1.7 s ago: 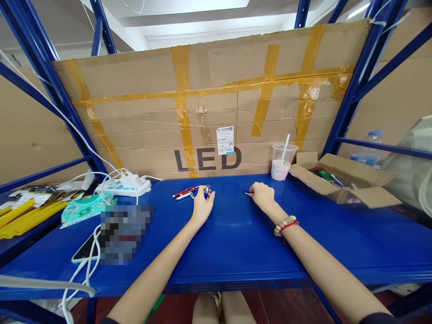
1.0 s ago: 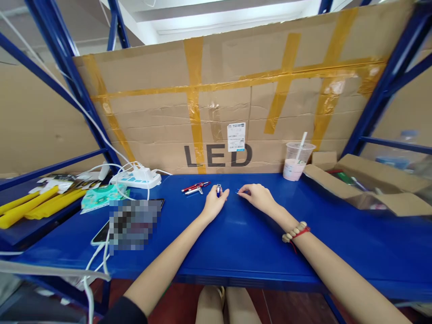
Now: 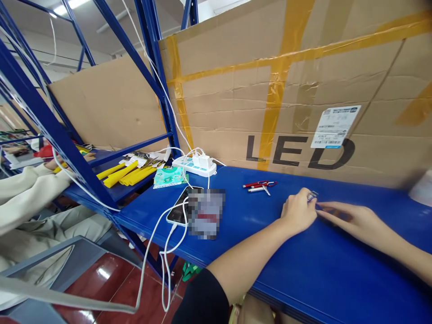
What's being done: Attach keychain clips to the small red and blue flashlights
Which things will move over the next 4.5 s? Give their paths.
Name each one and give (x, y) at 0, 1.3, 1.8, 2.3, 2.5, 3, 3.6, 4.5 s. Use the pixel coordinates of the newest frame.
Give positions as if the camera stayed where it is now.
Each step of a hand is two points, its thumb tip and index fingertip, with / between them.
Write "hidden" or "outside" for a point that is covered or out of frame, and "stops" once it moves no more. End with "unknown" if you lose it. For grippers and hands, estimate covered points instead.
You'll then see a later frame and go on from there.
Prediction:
small blue flashlight with keychain clip: (311, 197) (312, 197) (311, 198) (316, 208) (312, 202) (299, 192) (313, 196) (313, 193)
small blue flashlight: (323, 210) (331, 211) (343, 198) (327, 200) (326, 199) (324, 199) (330, 196) (339, 207)
left hand: (315, 201)/(315, 200) (323, 198)/(317, 204) (341, 208)/(306, 204) (327, 215)/(310, 214) (322, 208)/(308, 208) (316, 197)/(303, 195) (346, 202)/(317, 197) (349, 197)/(312, 196)
right hand: (321, 215)/(316, 208) (323, 210)/(316, 210) (345, 200)/(331, 193) (333, 207)/(317, 195) (332, 208)/(318, 196) (334, 203)/(320, 192) (336, 202)/(324, 197) (341, 197)/(324, 194)

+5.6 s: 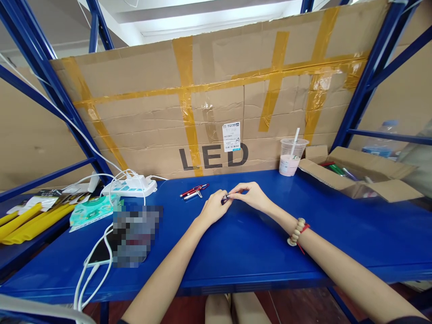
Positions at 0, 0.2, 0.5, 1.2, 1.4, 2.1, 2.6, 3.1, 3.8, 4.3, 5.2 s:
small blue flashlight with keychain clip: (224, 199) (224, 200) (226, 199) (233, 198) (233, 198) (231, 193) (230, 190) (230, 192) (231, 197) (230, 197) (233, 202)
left hand: (231, 199)/(225, 204) (230, 199)/(225, 204) (230, 198)/(225, 204) (233, 200)/(236, 201) (234, 200)/(236, 200) (230, 194)/(234, 192) (230, 192)/(234, 190) (231, 193)/(234, 195) (233, 199)/(237, 201) (233, 198)/(237, 199) (235, 203)/(239, 203)
right hand: (229, 196)/(228, 195) (230, 197)/(229, 195) (229, 197)/(229, 196) (235, 198)/(236, 198) (235, 199)/(236, 199) (232, 192)/(233, 191) (233, 193)/(232, 189) (233, 193)/(231, 189) (234, 197)/(234, 195) (234, 197)/(235, 194) (236, 200)/(238, 200)

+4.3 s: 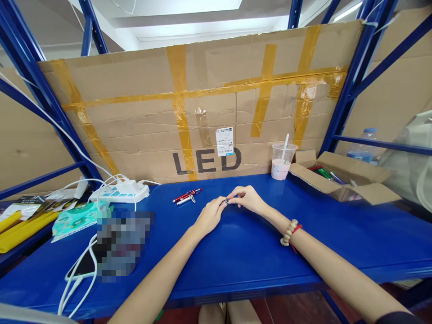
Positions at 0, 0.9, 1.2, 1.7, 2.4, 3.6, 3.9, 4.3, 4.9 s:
left hand: (226, 204)/(230, 204) (228, 208)/(231, 208) (227, 207)/(229, 208) (227, 206)/(229, 205) (226, 204)/(230, 203) (226, 209)/(231, 208) (226, 209)/(230, 210) (226, 208)/(229, 209) (225, 207)/(226, 211)
right hand: (227, 202)/(228, 199) (229, 205)/(231, 205) (227, 205)/(230, 205) (227, 205)/(229, 205) (227, 203)/(229, 203) (225, 207)/(232, 216) stops

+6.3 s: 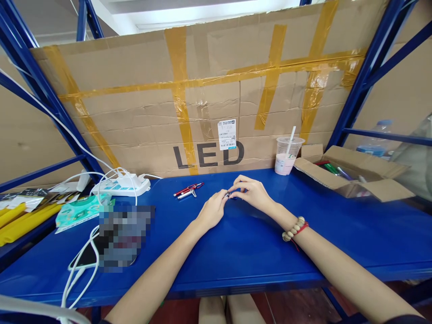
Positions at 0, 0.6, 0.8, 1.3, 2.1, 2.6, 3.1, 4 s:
small blue flashlight with keychain clip: (227, 194) (229, 203) (229, 202) (228, 200) (227, 195) stops
right hand: (229, 194)/(229, 192) (230, 204)/(233, 201) (230, 205)/(233, 201) (228, 202)/(233, 202) (229, 197)/(230, 191) (231, 198)/(232, 195) (229, 200)/(235, 198) (226, 198)/(234, 196)

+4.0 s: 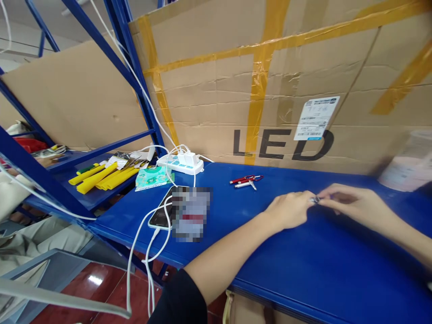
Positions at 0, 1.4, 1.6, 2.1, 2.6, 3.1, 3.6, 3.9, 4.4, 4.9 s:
small blue flashlight: (337, 198) (332, 202) (335, 201) (333, 198) (337, 206) (334, 206) (340, 194) (344, 194) (339, 201) (335, 203)
left hand: (311, 205)/(314, 203) (316, 208)/(316, 207) (314, 206)/(317, 203) (309, 201)/(311, 204) (313, 205)/(312, 205) (308, 205)/(313, 203) (314, 196)/(318, 196) (316, 196)/(317, 198) (314, 204)/(314, 207) (314, 209)/(314, 209)
right hand: (317, 203)/(319, 201) (317, 204)/(312, 204) (319, 201)/(311, 202) (316, 196)/(313, 201) (320, 201)/(319, 210) (313, 200)/(318, 216) (321, 193)/(320, 191) (325, 193)/(319, 189) (322, 202)/(318, 202) (316, 206)/(317, 208)

